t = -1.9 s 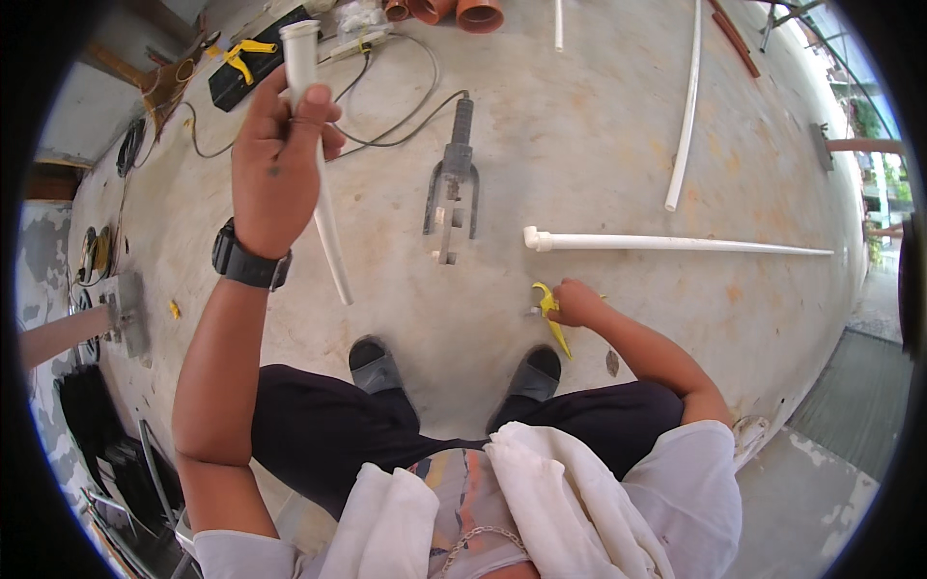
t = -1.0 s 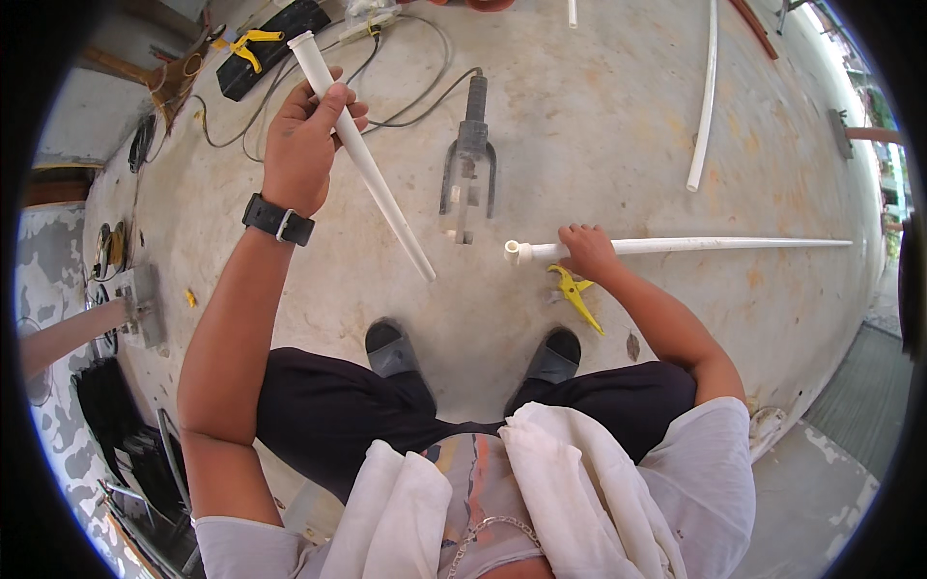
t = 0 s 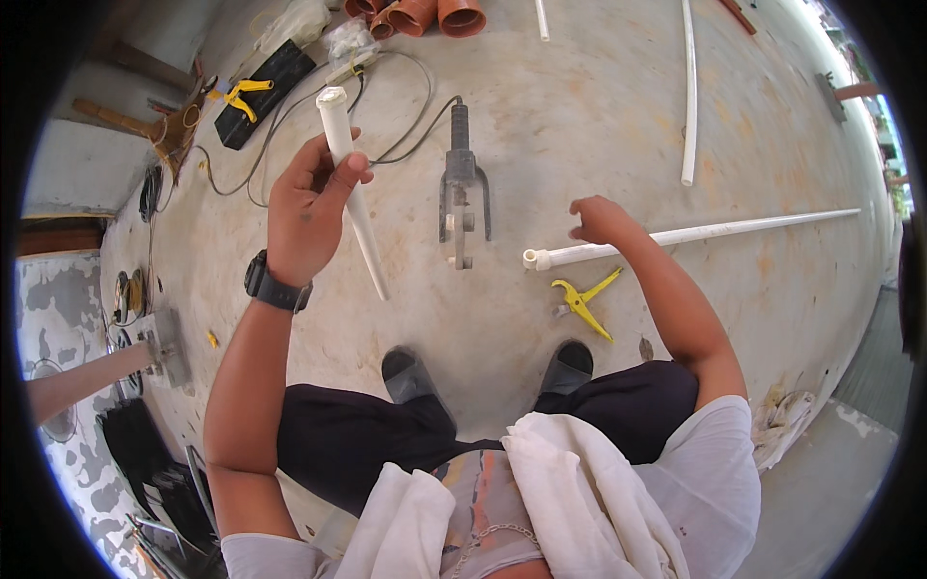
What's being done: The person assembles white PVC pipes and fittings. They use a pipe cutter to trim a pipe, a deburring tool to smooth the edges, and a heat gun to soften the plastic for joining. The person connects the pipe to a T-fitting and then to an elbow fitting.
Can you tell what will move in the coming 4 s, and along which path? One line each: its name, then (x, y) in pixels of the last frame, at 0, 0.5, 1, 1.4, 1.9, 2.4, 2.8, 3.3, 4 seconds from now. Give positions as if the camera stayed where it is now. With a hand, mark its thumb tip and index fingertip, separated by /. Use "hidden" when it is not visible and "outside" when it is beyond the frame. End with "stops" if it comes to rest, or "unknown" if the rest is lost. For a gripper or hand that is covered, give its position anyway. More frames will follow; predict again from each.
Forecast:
short white pipe with capped end: (353, 195) (396, 95) (613, 223) (603, 234) (608, 232) (618, 179) (551, 250) (535, 380) (532, 327)
black and grey pipe heating tool: (461, 179) (461, 179) (461, 179) (449, 187) (378, 214) (375, 189) (366, 201) (386, 208) (387, 214)
left hand: (361, 158)/(354, 134) (386, 42)/(385, 48) (409, 136)/(433, 116) (433, 138)/(443, 140) (332, 216)/(333, 206) (332, 233)/(325, 216) (322, 225)/(324, 213) (336, 221)/(341, 210) (336, 231)/(340, 221)
right hand: (574, 236)/(576, 218) (513, 216)/(506, 160) (615, 240)/(618, 231) (613, 252)/(607, 237) (616, 249)/(612, 232) (616, 209)/(626, 214) (568, 270)/(570, 260) (538, 350)/(533, 335) (541, 327)/(531, 318)

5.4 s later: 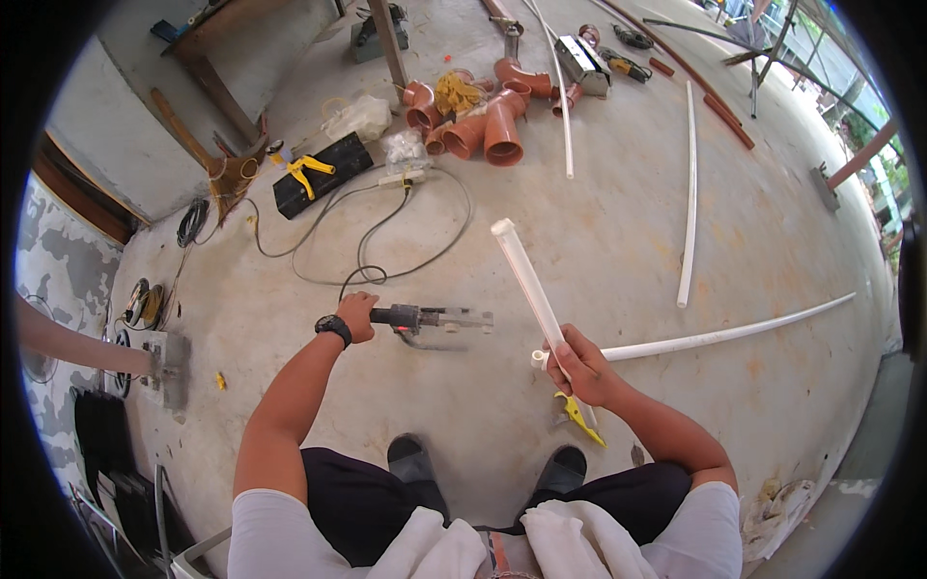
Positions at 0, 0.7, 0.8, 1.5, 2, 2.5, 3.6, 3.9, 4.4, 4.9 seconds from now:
short white pipe with capped end: (549, 324) (547, 368) (540, 402) (523, 403) (539, 404) (511, 326) (531, 412) (531, 419) (519, 425) (531, 402)
left hand: (366, 325)/(375, 297) (550, 404)/(594, 343) (534, 422)/(581, 370) (518, 418)/(550, 376) (523, 407)/(566, 374) (506, 328)/(513, 299) (521, 415)/(541, 376) (520, 422)/(542, 385) (510, 417)/(533, 382) (520, 406)/(549, 351)
right hand: (555, 347)/(541, 346) (566, 393)/(547, 369) (550, 407)/(527, 377) (528, 384)/(523, 357) (540, 391)/(538, 361) (526, 385)/(529, 364) (533, 396)/(515, 368) (534, 398)/(515, 369) (532, 397)/(516, 367) (535, 396)/(538, 371)

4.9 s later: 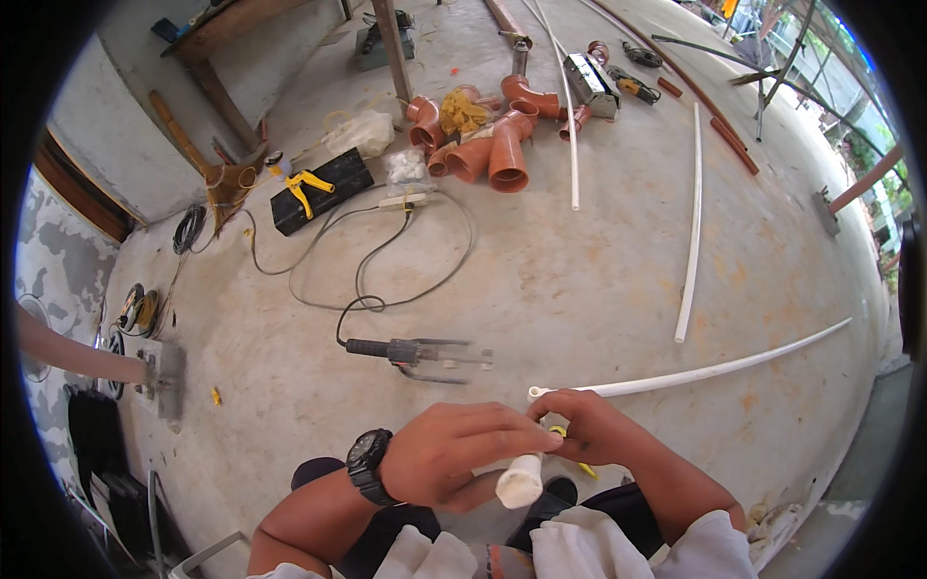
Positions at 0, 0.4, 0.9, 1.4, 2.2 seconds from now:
short white pipe with capped end: (530, 463) (531, 459) (533, 480) (527, 479) (529, 378)
left hand: (521, 478)/(553, 436) (541, 483)/(554, 442) (542, 497)/(561, 459) (531, 485)/(549, 450) (516, 387)/(531, 363)
right hand: (534, 449)/(537, 425) (537, 452)/(546, 427) (540, 448)/(540, 422) (537, 441)/(537, 416) (540, 402)/(547, 380)

